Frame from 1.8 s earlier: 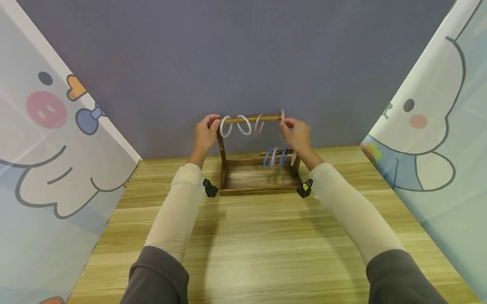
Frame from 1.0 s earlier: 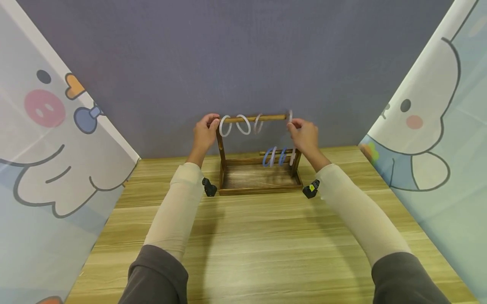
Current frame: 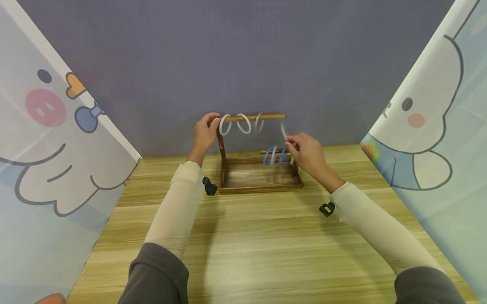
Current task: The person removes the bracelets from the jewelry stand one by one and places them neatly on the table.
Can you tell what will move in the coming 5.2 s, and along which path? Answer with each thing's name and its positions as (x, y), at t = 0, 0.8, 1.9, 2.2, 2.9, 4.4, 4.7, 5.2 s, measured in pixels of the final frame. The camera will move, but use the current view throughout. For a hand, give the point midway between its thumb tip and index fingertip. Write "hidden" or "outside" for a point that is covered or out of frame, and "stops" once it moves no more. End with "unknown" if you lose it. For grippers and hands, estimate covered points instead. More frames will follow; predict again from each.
translucent gray-pink bangle: (284, 133) (266, 162) (245, 203) (243, 206) (240, 211) stops
right hand: (286, 142) (269, 175) (247, 215) (244, 218) (241, 226) (242, 208) (243, 191) (249, 156)

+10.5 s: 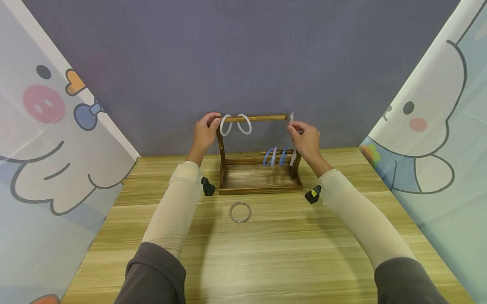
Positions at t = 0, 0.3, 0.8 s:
translucent gray-pink bangle: (291, 120) (291, 123) (286, 133)
right hand: (289, 123) (288, 128) (285, 139)

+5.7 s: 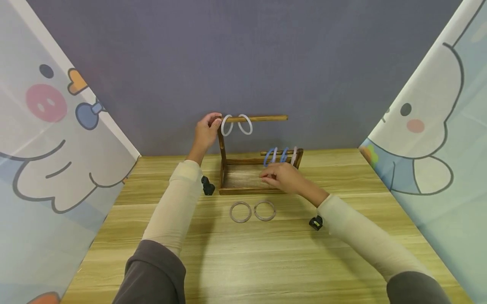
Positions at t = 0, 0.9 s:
right hand: (260, 181) (259, 140)

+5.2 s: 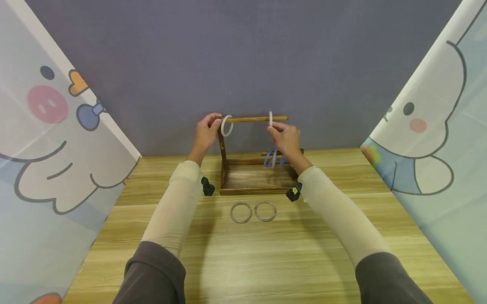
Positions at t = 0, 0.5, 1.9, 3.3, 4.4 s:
white bangle: (271, 120) (277, 119) (293, 120) (290, 156) (281, 200)
right hand: (267, 124) (274, 123) (291, 124) (288, 167) (284, 214)

